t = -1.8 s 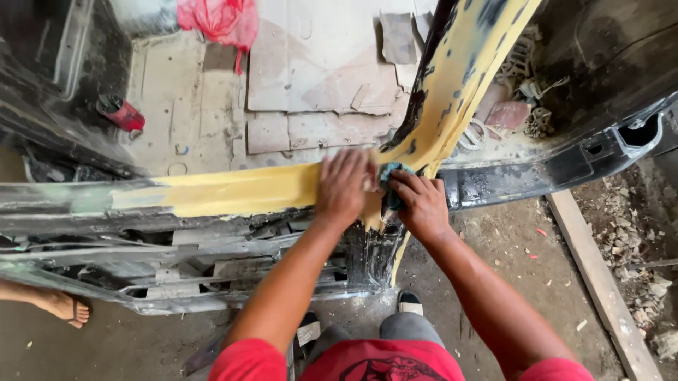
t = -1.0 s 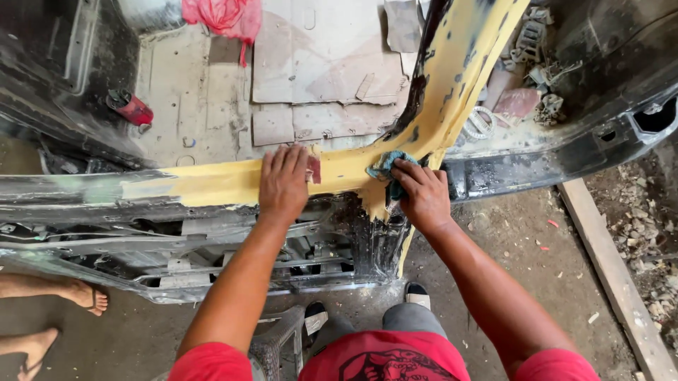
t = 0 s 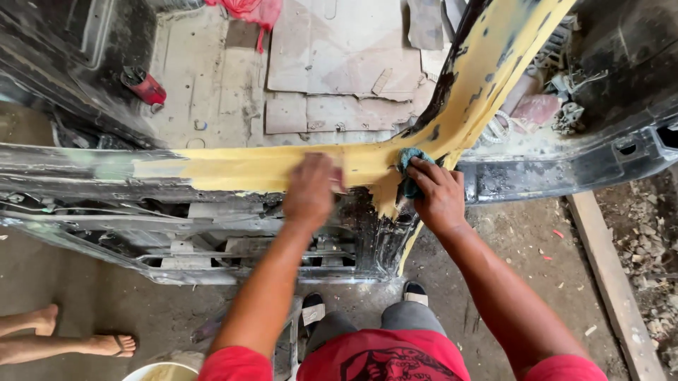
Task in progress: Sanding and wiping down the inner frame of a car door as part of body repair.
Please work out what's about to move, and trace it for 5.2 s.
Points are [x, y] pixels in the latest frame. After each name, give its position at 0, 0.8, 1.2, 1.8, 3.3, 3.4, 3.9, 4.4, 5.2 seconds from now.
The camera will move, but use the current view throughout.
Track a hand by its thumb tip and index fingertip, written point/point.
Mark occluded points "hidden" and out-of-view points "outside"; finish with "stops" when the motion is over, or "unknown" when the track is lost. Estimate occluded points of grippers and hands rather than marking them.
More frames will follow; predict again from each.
reddish-brown sandpaper piece: [336, 176] [375, 183] [392, 178] [378, 178] [288, 171] [315, 170] [355, 169] [378, 168] [339, 176]
teal rag: [410, 166] [407, 168] [410, 165] [403, 165] [415, 157] [425, 159] [414, 155] [413, 153] [410, 160]
left hand: [334, 176]/[339, 159] [365, 177]/[361, 164] [367, 178]/[366, 162] [363, 179]/[357, 161] [289, 181]/[276, 162] [321, 177]/[310, 158] [344, 172]/[339, 154] [358, 176]/[362, 160] [341, 179]/[343, 170]
right hand: [417, 188]/[407, 168] [414, 188]/[405, 168] [413, 187]/[405, 168] [412, 190]/[400, 172] [419, 177]/[407, 161] [432, 174]/[421, 160] [418, 180]/[406, 161] stops

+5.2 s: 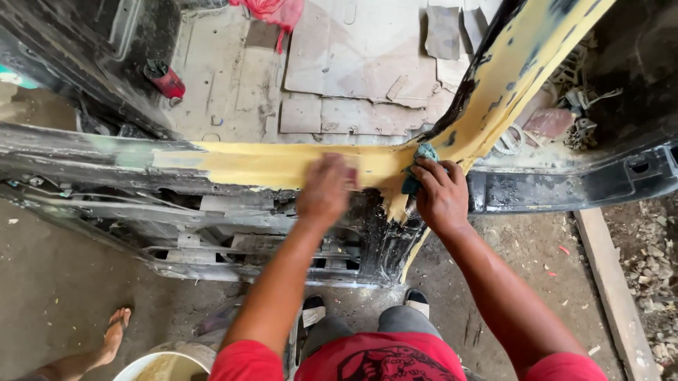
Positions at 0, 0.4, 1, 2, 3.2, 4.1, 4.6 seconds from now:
reddish-brown sandpaper piece: [350, 175] [351, 172] [357, 168] [345, 170] [336, 170] [397, 176] [406, 170]
left hand: [351, 178]/[354, 169] [360, 178]/[361, 162] [351, 172]/[352, 161] [348, 175]/[347, 159] [341, 177]/[337, 159] [381, 177]/[380, 161] [394, 174]/[390, 156]

